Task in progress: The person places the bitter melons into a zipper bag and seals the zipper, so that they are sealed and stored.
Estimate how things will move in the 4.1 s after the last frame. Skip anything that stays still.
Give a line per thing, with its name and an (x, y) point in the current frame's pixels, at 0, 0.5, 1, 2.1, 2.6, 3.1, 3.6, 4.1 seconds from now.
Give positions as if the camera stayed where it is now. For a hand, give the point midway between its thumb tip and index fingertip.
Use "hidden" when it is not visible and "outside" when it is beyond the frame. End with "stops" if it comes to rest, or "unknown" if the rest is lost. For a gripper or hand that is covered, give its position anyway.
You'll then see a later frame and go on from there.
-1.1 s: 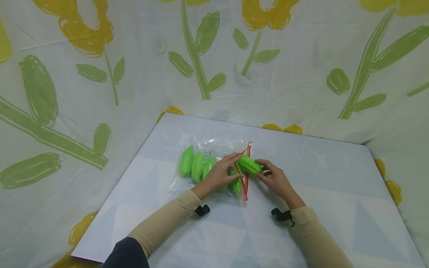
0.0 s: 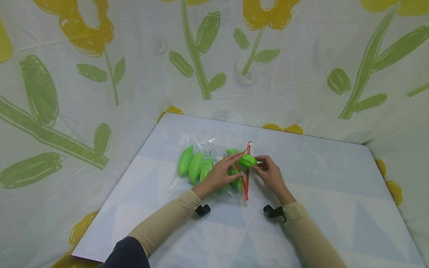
green bitter melon: (241, 158) (237, 157) (234, 155) (229, 156) stops
green bitter melon: (235, 179) (235, 179) (235, 179) (243, 172) (241, 175) (239, 178) (235, 181) (235, 181)
right hand: (253, 163) (249, 161) (248, 162) (247, 164) (246, 170) (247, 171) (247, 172) (250, 171)

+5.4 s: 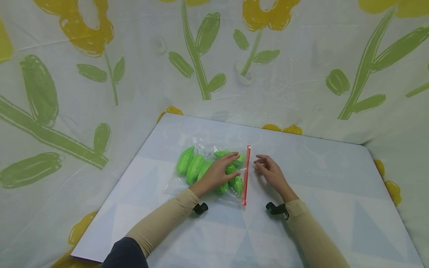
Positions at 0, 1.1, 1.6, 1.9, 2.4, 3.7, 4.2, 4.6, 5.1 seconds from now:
clear zipper bag with red seal: (210, 170) (212, 173) (216, 175) (219, 177) stops
green bitter melon: (229, 157) (232, 158) (234, 160) stops
green bitter melon: (235, 180) (237, 183) (240, 186) (244, 188) (241, 183) stops
left hand: (239, 165) (241, 172) (245, 175) (248, 177) (240, 159) (251, 146) stops
right hand: (255, 160) (248, 149) (252, 152) stops

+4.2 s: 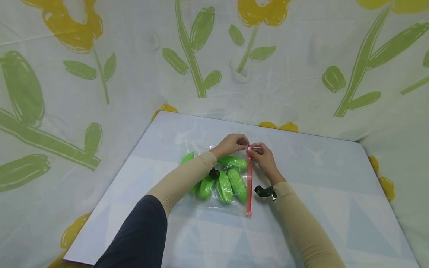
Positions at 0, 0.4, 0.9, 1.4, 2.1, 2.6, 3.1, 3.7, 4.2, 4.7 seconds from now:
left hand: (247, 146) (247, 145) (246, 145) (245, 144) (245, 143) (245, 143) (244, 141) (244, 141) (241, 137) (240, 136)
right hand: (248, 149) (247, 148) (248, 150) (248, 154) (248, 158) (247, 162) (247, 169) (249, 180) (250, 189) (251, 197)

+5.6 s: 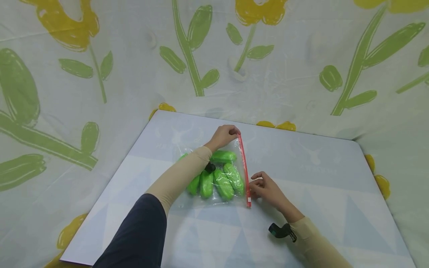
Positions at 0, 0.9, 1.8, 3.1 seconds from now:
clear zipper bag with red seal: (211, 172) (212, 173) (224, 172) (238, 163)
green bitter melon: (223, 156) (223, 156) (233, 156) (248, 150)
green bitter melon: (233, 179) (233, 179) (246, 178) (262, 172)
left hand: (238, 135) (240, 136) (235, 136) (219, 151)
right hand: (249, 183) (243, 173) (256, 172) (273, 163)

